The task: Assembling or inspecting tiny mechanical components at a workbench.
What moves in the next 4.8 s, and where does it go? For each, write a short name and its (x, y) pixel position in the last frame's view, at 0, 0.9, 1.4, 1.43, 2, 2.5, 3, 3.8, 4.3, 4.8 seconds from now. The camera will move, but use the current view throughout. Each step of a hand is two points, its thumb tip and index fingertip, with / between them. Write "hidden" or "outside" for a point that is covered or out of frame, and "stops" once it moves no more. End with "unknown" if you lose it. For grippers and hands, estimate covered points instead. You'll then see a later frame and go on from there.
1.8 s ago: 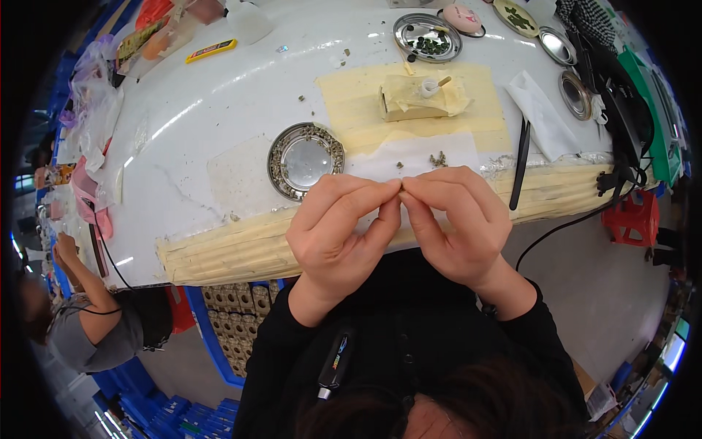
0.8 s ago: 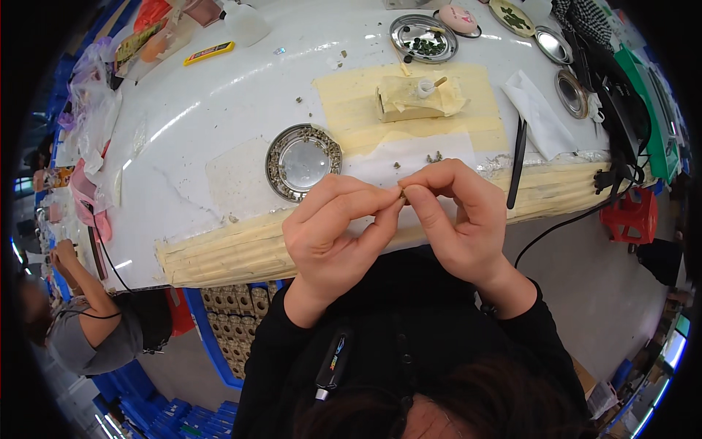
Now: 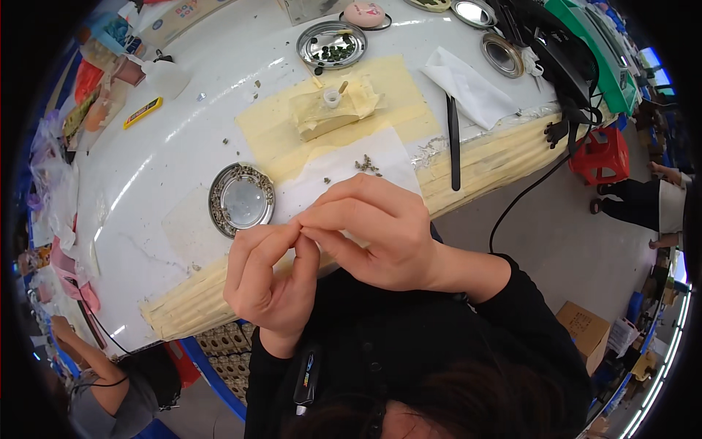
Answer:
tiny metal component: hidden hidden (357, 228) (358, 228) (350, 219) (364, 216) (355, 212) (350, 188) (353, 193) (355, 173)
left hand: (301, 229)/(293, 222) (322, 260)/(325, 249) (348, 237)/(344, 226) (348, 236)/(345, 226) (339, 225)/(336, 217) (351, 226)/(348, 215) (345, 218)/(341, 206) (341, 200)/(338, 189) (343, 202)/(341, 192) (335, 190)/(333, 178)
right hand: (315, 227)/(310, 215) (344, 256)/(348, 249) (363, 222)/(357, 215) (364, 221)/(357, 215) (361, 223)/(360, 210) (369, 215)/(364, 212) (363, 207)/(365, 205) (381, 189)/(377, 175) (374, 201)/(360, 182) (384, 187)/(375, 166)

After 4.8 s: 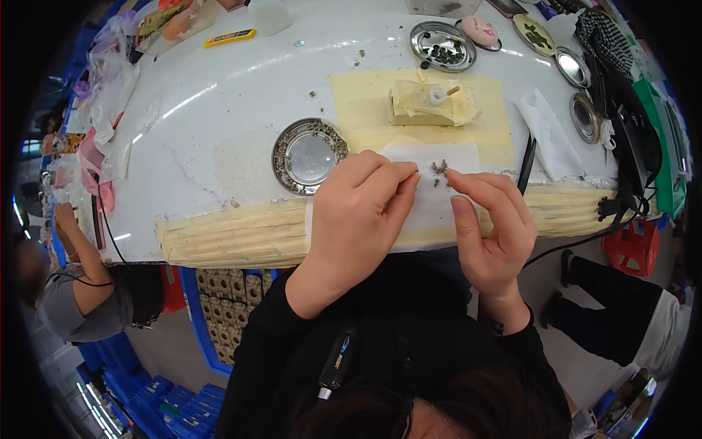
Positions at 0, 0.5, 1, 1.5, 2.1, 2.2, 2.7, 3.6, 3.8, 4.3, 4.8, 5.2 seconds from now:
tiny metal component: (432, 173) (439, 156) stops
tiny metal component: hidden hidden hidden (389, 192) (409, 210) (410, 210) (408, 211) hidden hidden (409, 225) stops
left hand: (404, 181)/(408, 170) (323, 145)/(321, 139) (319, 151)/(318, 144) (372, 197)/(371, 183) (399, 215)/(402, 199) (398, 215)/(403, 201) (399, 216)/(402, 200) (403, 225)/(392, 226) (407, 231)/(394, 233) (398, 232)/(403, 221) (397, 231)/(396, 217) (399, 227)/(399, 213)
right hand: (452, 197)/(455, 174) (460, 190)/(460, 177) (455, 194)/(456, 181) (418, 214)/(413, 198) (419, 208)/(409, 206) (421, 209)/(406, 205) (418, 211)/(405, 209) (413, 222)/(411, 206) (414, 228)/(410, 215) (418, 225)/(412, 211) (418, 223)/(419, 212) (417, 221)/(419, 214)

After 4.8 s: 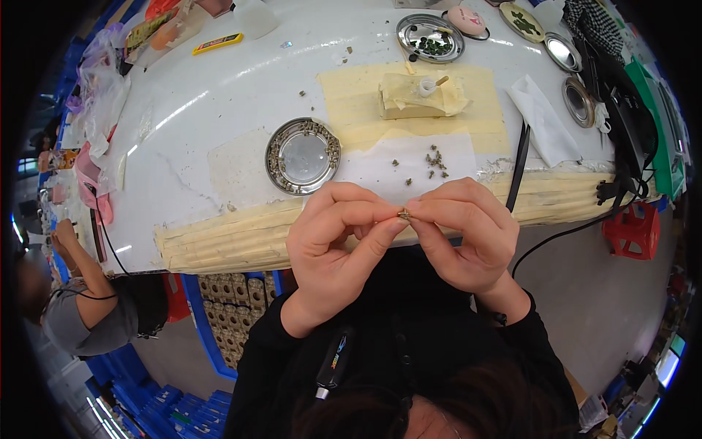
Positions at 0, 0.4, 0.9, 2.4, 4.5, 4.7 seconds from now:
tiny metal component: (404, 214) (405, 217) (403, 181) stops
needle applicator with wooden handle: (441, 81) (441, 81) (441, 81) (440, 149) stops
left hand: (395, 225)/(393, 211) (396, 220)/(395, 207) (389, 193)/(388, 179) (389, 182)/(385, 170) stops
right hand: (415, 216)/(415, 204) (414, 214)/(416, 206) (469, 134)/(473, 119) (455, 146)/(445, 136) (464, 136)/(444, 138) (461, 138)/(445, 138)

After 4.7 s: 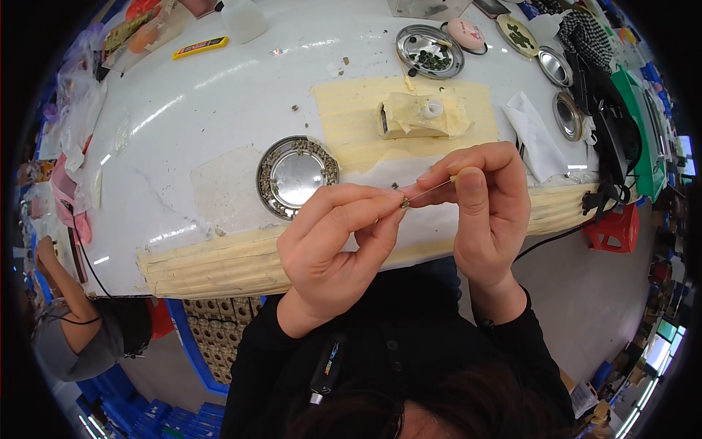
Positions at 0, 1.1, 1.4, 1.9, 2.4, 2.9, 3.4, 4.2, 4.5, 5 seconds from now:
tiny metal component: (405, 203) (402, 206) (404, 201) (408, 208) (413, 219) (410, 216) (407, 206) (412, 225) (412, 213) (411, 214)
needle applicator with wooden handle: (452, 179) (448, 100) stops
left hand: (390, 207)/(393, 193) (388, 209)/(392, 196) (391, 206)/(395, 194) (392, 213)/(399, 199) (395, 220)/(402, 207) (394, 219)/(399, 208) (391, 209)/(398, 199) (396, 227)/(402, 213) (393, 216)/(399, 204) (395, 218)/(400, 207)
right hand: (473, 170)/(453, 166) (405, 203)/(403, 203) (411, 194)/(416, 192) (411, 203)/(414, 204) (414, 208)/(413, 217) (413, 211)/(410, 214) (415, 203)/(422, 197) (423, 213)/(412, 221) (418, 215)/(415, 210) (419, 210)/(412, 209)

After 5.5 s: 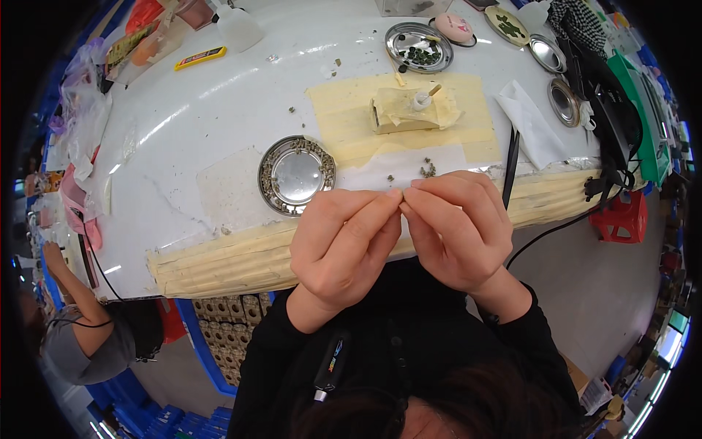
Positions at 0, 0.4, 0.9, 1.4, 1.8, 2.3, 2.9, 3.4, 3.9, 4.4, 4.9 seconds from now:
right hand: (410, 196)/(420, 194) (411, 203)/(406, 200) (409, 201)/(411, 193) (407, 199)/(414, 195) (407, 200)/(406, 195) (413, 200)/(407, 198) (410, 200)/(407, 199) (417, 200)/(406, 199) (418, 204)/(414, 198) (416, 199)/(405, 195) (410, 203)/(413, 191)

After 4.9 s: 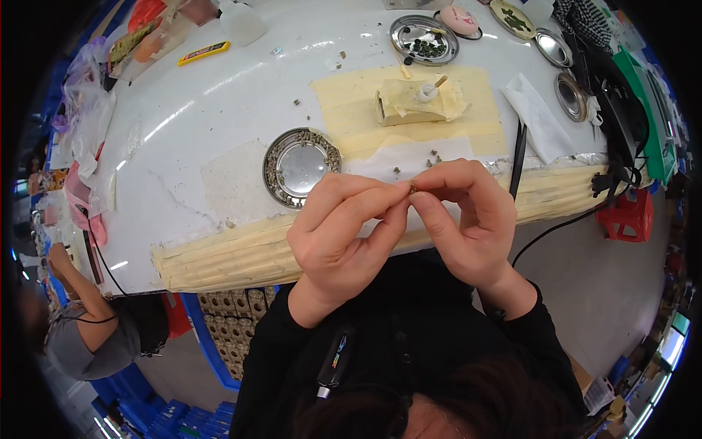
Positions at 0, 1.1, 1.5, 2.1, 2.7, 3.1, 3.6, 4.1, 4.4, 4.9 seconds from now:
tiny metal component: (412, 189) (413, 202) (410, 206) (411, 199) (412, 193) (411, 197) (414, 202) (412, 191) stops
left hand: (394, 196)/(400, 183) (400, 207)/(404, 193) (398, 210)/(400, 194) (398, 194)/(405, 181) (398, 197)/(404, 184) (397, 202)/(401, 188) (400, 207)/(403, 193) (397, 199)/(400, 184) stops
right hand: (417, 195)/(420, 183) (423, 200)/(422, 194) (424, 194)/(408, 202) (415, 194)/(425, 186) (424, 192)/(427, 187) (424, 194)/(416, 194) (428, 193)/(415, 199) (429, 192)/(422, 188) (424, 199)/(422, 189) (428, 198)/(433, 186)

